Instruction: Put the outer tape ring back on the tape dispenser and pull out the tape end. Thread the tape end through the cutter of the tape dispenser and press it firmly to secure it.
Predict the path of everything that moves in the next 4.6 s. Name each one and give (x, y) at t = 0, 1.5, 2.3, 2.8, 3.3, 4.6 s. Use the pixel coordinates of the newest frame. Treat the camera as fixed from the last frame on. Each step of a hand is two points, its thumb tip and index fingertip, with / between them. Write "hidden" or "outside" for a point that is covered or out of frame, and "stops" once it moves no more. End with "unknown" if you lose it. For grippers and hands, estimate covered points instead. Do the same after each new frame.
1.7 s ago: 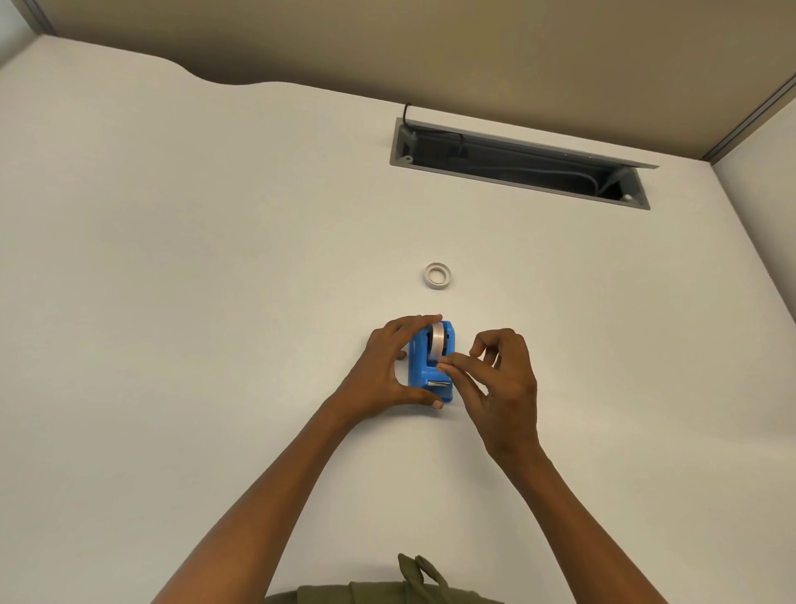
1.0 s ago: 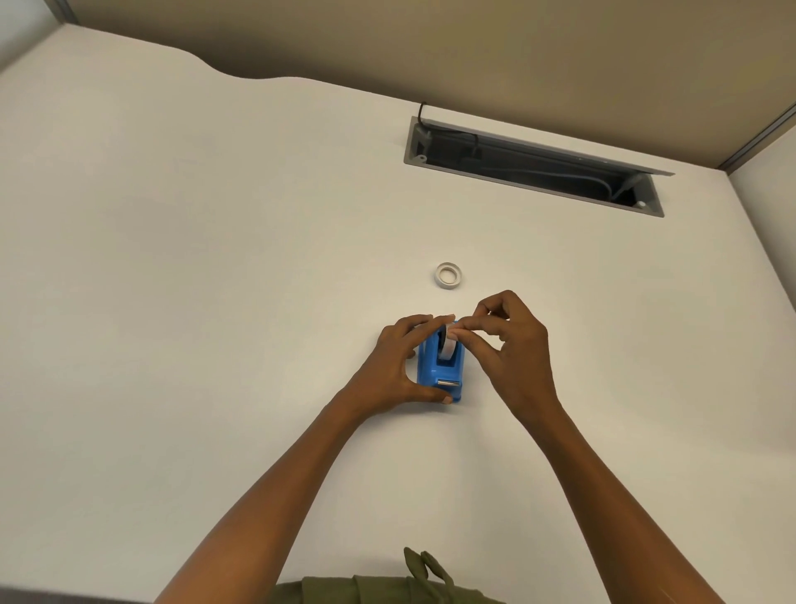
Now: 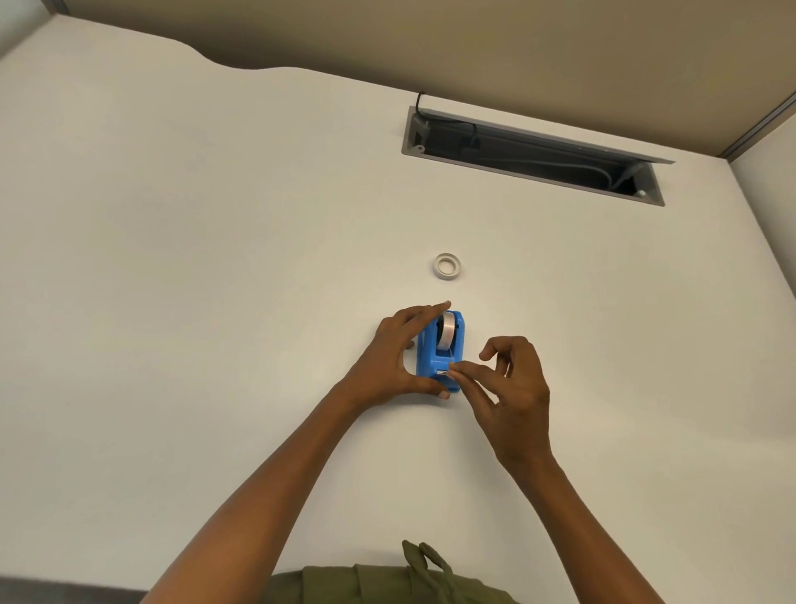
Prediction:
left hand: (455, 387)/(448, 300) (440, 330)/(449, 299) (446, 346)/(442, 294) (442, 333)/(446, 298) (442, 330)/(448, 299) (448, 343)/(441, 299)
right hand: (457, 366)/(459, 356) (536, 331)/(486, 353) (528, 324)/(535, 351) (513, 340)/(516, 328) (507, 320)/(524, 341) (445, 326)/(442, 315)

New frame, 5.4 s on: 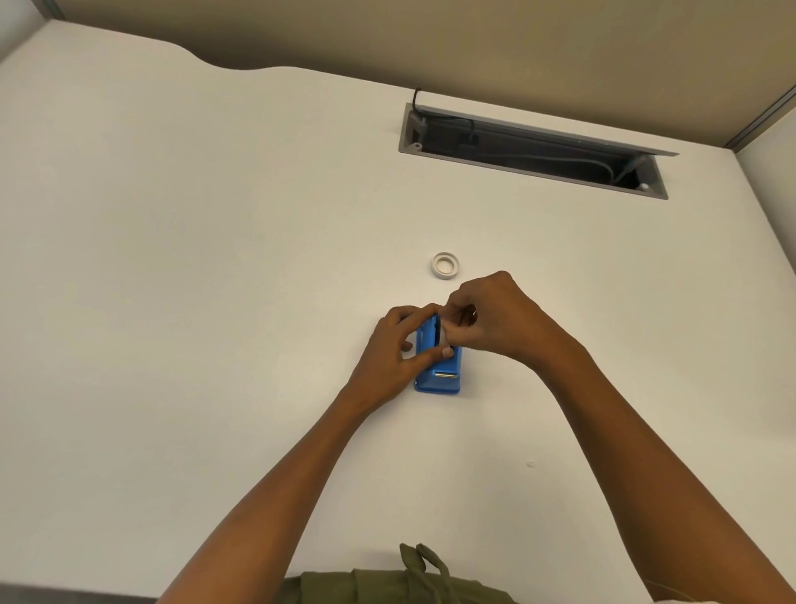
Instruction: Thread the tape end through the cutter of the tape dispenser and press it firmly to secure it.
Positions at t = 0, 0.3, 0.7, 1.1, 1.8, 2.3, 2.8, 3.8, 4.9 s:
right hand: (451, 329)/(447, 326) (445, 350)/(450, 326) (447, 338)/(448, 322) (448, 328)/(447, 322) (441, 328)/(444, 320) (440, 312)/(449, 312) (438, 347)/(445, 323) (441, 342)/(444, 328) (445, 331)/(442, 330)

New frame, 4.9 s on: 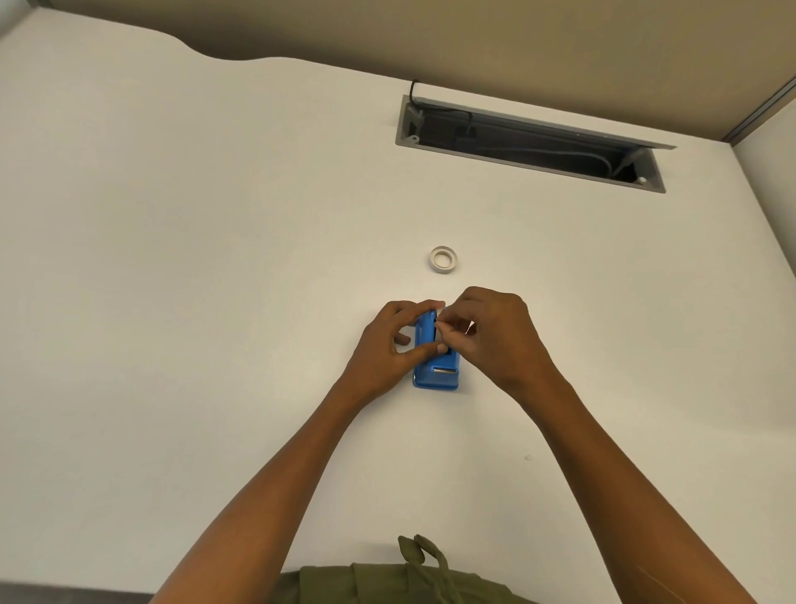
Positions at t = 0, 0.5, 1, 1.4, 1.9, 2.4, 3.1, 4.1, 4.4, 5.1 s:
left hand: (443, 340)/(437, 298) (443, 342)/(436, 296) (446, 334)/(440, 300) (442, 340)/(435, 295) (455, 360)/(436, 285) (453, 389)/(443, 296) (457, 371)/(443, 292) (439, 328)/(443, 297) (443, 342)/(439, 296) (441, 340)/(435, 295)
right hand: (443, 325)/(441, 325) (445, 307)/(443, 312) (450, 297)/(446, 306) (453, 297)/(447, 305) (458, 313)/(455, 320) (461, 354)/(451, 358) (502, 340)/(494, 341) (526, 345)/(521, 333) (472, 317)/(461, 302) (437, 332)/(443, 315)

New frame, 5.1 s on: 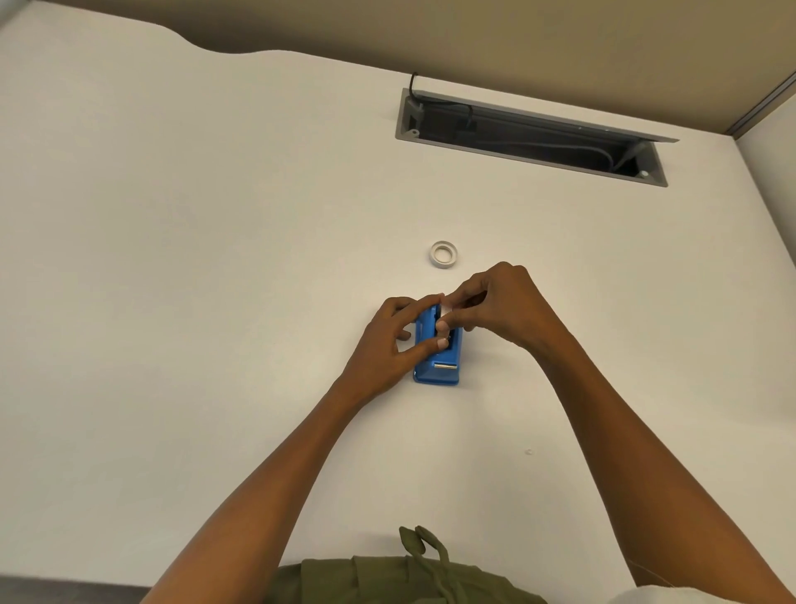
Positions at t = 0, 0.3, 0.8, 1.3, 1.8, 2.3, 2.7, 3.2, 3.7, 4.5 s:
right hand: (438, 327)/(444, 310) (443, 308)/(445, 309) (511, 291)/(492, 292) (500, 295)/(510, 301) (466, 301)/(466, 295) (440, 335)/(449, 314) (439, 318)/(447, 312) (444, 323)/(447, 317) (437, 335)/(450, 321) (443, 325)/(445, 316)

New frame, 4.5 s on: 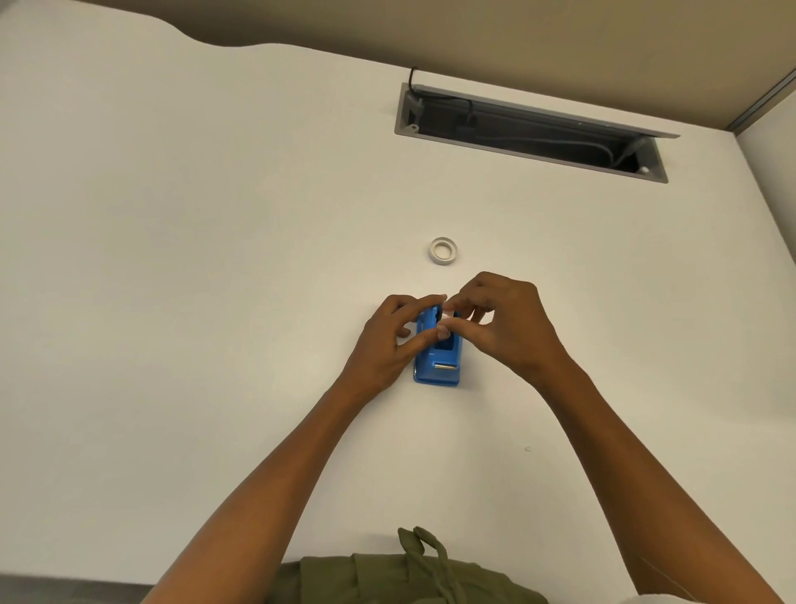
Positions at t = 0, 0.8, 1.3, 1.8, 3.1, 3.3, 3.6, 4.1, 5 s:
left hand: (442, 325)/(441, 292) (448, 334)/(441, 293) (446, 334)/(440, 293) (444, 335)/(437, 293) (446, 335)/(438, 295) (445, 334)/(437, 294) (445, 334)/(437, 293) (447, 335)/(442, 295) (453, 386)/(439, 295)
right hand: (443, 322)/(445, 313) (446, 316)/(445, 316) (446, 315)/(444, 313) (441, 324)/(439, 297) (449, 329)/(452, 313) (451, 326)/(451, 314) (454, 305)/(447, 309) (449, 314)/(446, 311) (461, 350)/(470, 360)

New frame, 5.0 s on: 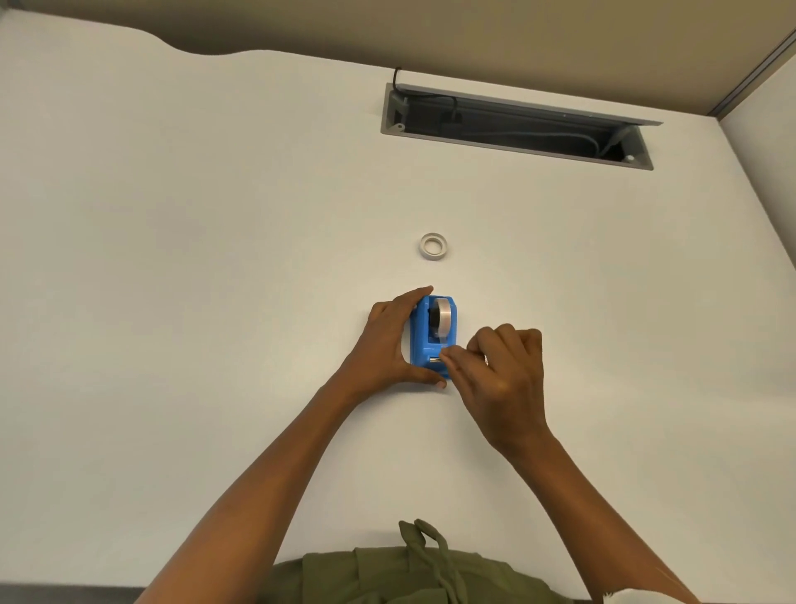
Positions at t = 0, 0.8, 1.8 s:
right hand: (454, 341)/(463, 351) (453, 357)/(461, 366) (445, 370)/(454, 374)

